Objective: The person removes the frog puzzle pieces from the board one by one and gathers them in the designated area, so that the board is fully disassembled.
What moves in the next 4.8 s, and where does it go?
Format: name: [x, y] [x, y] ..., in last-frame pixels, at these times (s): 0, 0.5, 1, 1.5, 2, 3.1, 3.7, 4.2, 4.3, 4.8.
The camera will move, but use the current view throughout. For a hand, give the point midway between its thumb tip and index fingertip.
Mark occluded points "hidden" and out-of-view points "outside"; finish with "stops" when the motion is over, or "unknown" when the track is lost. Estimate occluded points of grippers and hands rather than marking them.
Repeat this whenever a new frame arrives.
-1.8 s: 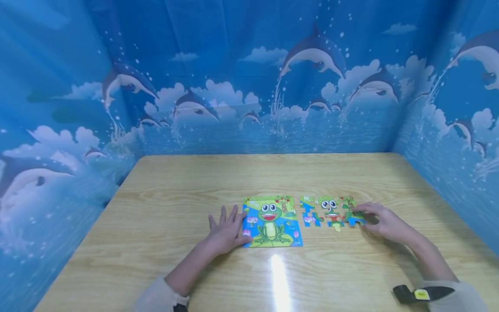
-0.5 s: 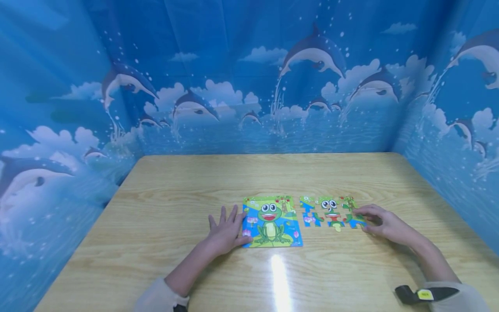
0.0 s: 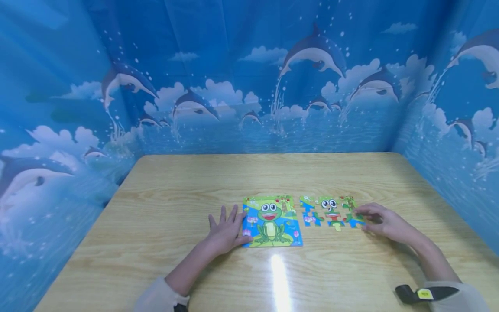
lotus flower corner puzzle piece: [253, 238] [253, 238] [253, 238] [253, 238] [253, 238] [253, 236] [253, 235] [252, 234] [253, 233] [271, 224]
right hand: [357, 219] [331, 208] [284, 213] [258, 223] [256, 233] [257, 230] [257, 230] [258, 227] [258, 227] [275, 218]

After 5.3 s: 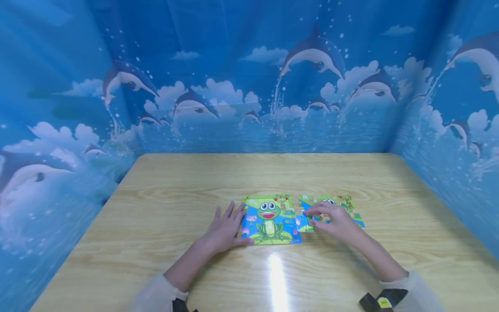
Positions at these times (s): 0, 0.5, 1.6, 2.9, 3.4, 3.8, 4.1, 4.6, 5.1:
lotus flower corner puzzle piece: [305, 223] [315, 230] [317, 238] stops
right hand: [308, 218] [319, 225] [319, 233] [318, 233] [318, 231] [307, 225] [287, 223] [274, 227] [273, 228]

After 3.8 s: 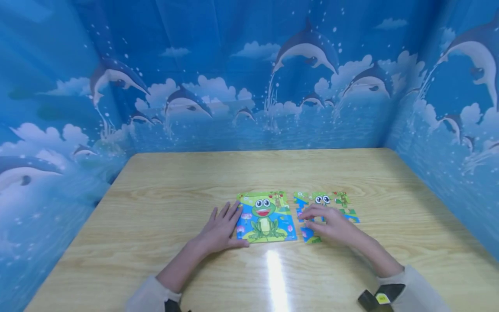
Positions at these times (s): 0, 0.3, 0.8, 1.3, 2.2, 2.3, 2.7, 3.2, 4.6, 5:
frog belly puzzle piece: [265, 231] [265, 231] [265, 231] [265, 231] [264, 229] [264, 229] [264, 228] [264, 227] [322, 222] [331, 229]
right hand: [301, 223] [282, 221] [269, 225] [268, 226] [269, 227] [270, 227] [270, 228] [270, 227] [326, 222] [336, 229]

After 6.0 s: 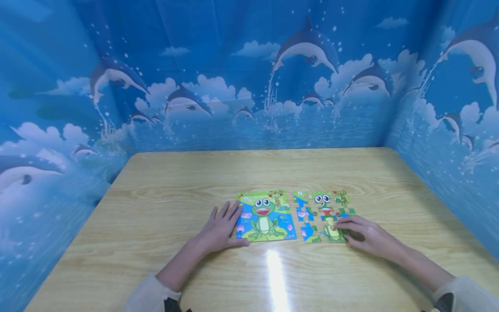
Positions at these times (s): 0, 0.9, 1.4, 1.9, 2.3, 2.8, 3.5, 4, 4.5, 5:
right hand: [340, 232] [338, 232] [331, 219] [291, 215] [285, 220] [284, 226] stops

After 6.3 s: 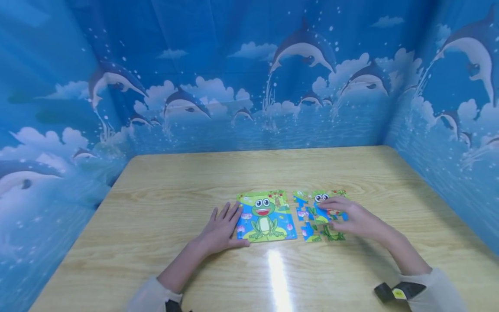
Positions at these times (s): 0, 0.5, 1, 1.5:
blue lily pad corner puzzle piece: [323, 211] [349, 217] [358, 226] [359, 232]
right hand: [324, 215] [351, 218] [361, 228] [362, 233]

